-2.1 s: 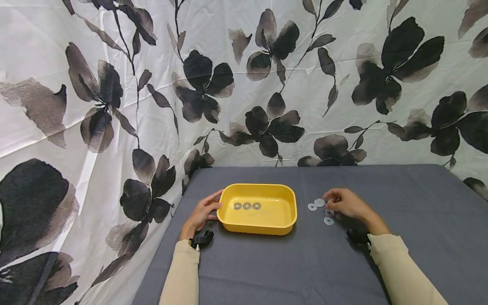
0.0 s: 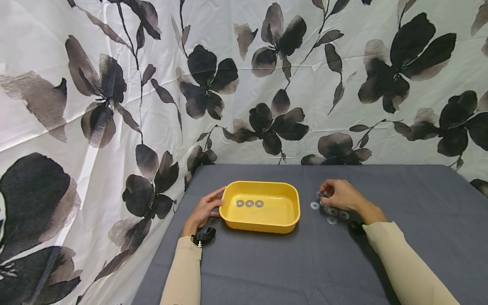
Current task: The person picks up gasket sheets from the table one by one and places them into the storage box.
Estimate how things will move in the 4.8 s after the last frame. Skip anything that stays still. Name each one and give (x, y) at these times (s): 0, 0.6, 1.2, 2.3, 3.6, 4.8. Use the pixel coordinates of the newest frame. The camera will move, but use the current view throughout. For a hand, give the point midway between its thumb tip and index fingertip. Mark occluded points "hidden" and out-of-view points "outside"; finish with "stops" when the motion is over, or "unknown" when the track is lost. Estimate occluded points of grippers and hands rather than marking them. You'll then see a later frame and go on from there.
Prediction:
round silver gasket: (319, 195) (310, 189) (293, 190) (269, 186) (244, 196) (238, 211)
right hand: (328, 198) (315, 191) (299, 193) (274, 189) (250, 199) (245, 200)

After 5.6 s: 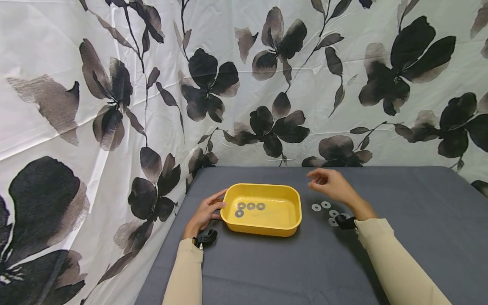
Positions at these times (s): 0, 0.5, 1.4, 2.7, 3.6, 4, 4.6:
round silver gasket: (326, 204) (326, 204) (326, 203) (319, 193) (310, 191) (307, 190) (297, 193)
right hand: (314, 182) (333, 201) (333, 207) (323, 195) (315, 193) (312, 193) (301, 195)

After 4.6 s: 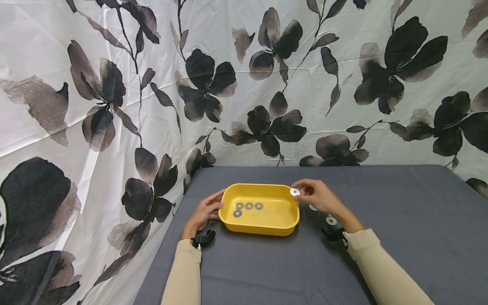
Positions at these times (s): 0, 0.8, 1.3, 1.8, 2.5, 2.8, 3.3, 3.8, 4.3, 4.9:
round silver gasket: (294, 191) (280, 196) (272, 198) (267, 199) (267, 198) (267, 198) (267, 200) (269, 206) stops
right hand: (299, 194) (285, 200) (275, 201) (271, 202) (272, 201) (271, 201) (271, 200) (273, 195) (309, 189) (335, 202)

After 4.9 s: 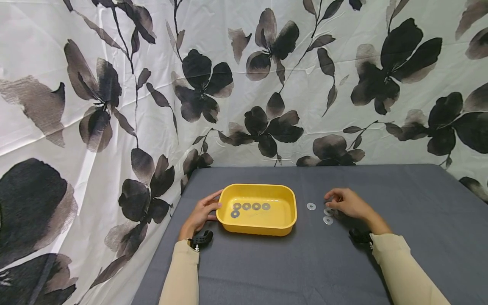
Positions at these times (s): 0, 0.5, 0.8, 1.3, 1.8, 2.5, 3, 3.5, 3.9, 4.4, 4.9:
round silver gasket: (328, 212) (328, 212) (328, 212) (327, 208) (327, 199) (322, 194) (318, 192) (313, 193) (305, 193) (293, 195) (280, 197)
right hand: (332, 202) (334, 212) (334, 213) (334, 209) (331, 200) (326, 197) (324, 195) (318, 196) (310, 196) (298, 199) (284, 200)

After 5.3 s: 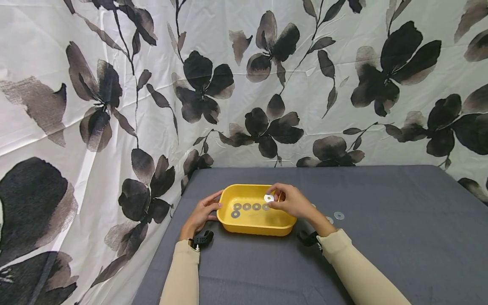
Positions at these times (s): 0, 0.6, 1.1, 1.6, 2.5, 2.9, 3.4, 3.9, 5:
round silver gasket: (268, 198) (254, 201) (247, 203) (244, 206) (244, 211) (245, 215) stops
right hand: (273, 202) (258, 205) (251, 207) (248, 210) (248, 214) (250, 207) (282, 193) (315, 203) (317, 208)

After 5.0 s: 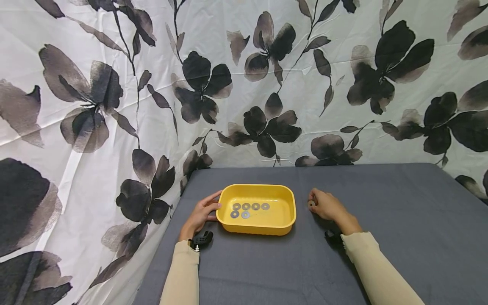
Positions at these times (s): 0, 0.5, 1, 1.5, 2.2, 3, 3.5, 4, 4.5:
round silver gasket: (311, 204) (309, 201) (307, 191) (305, 190) (297, 190) (286, 192) (277, 195) (266, 199) (259, 203)
right hand: (316, 204) (313, 202) (311, 194) (310, 191) (302, 192) (292, 194) (283, 199) (271, 202) (263, 205)

